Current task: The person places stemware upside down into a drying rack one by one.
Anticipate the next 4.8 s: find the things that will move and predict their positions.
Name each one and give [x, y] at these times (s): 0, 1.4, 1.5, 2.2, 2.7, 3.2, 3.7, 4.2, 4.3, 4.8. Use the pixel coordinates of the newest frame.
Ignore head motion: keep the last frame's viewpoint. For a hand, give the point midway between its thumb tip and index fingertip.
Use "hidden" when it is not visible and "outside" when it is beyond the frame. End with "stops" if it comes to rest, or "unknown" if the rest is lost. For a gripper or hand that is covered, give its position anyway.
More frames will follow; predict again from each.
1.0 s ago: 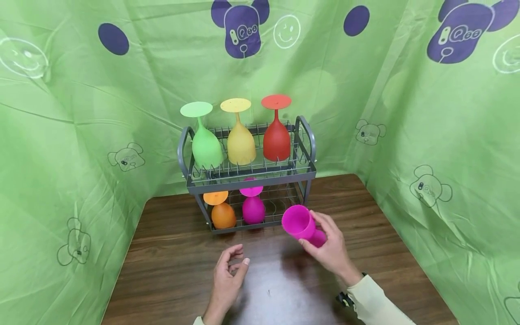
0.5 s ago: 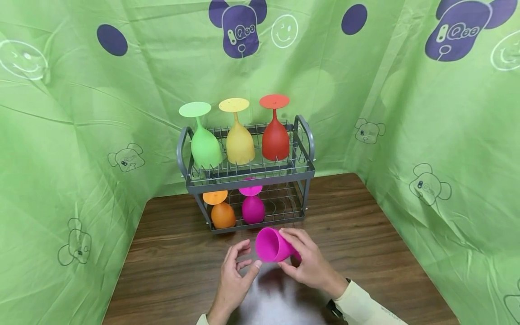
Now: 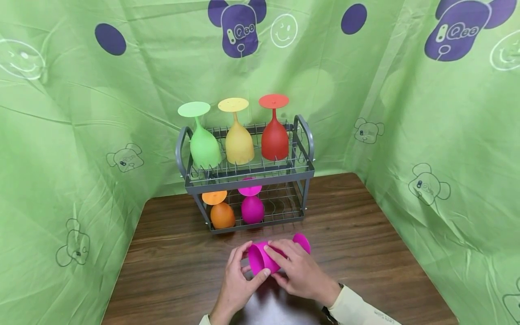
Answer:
magenta plastic wine glass: [271, 255] [268, 244] [270, 243] [275, 248] [272, 242] [279, 220] [286, 204] stops
left hand: [260, 257] [247, 256] [248, 257] [252, 259] [243, 255] [216, 243] [202, 226] [200, 218] [201, 217] [201, 213]
right hand: [267, 264] [281, 249] [280, 249] [279, 251] [277, 243] [281, 222] [286, 206] [285, 201] stops

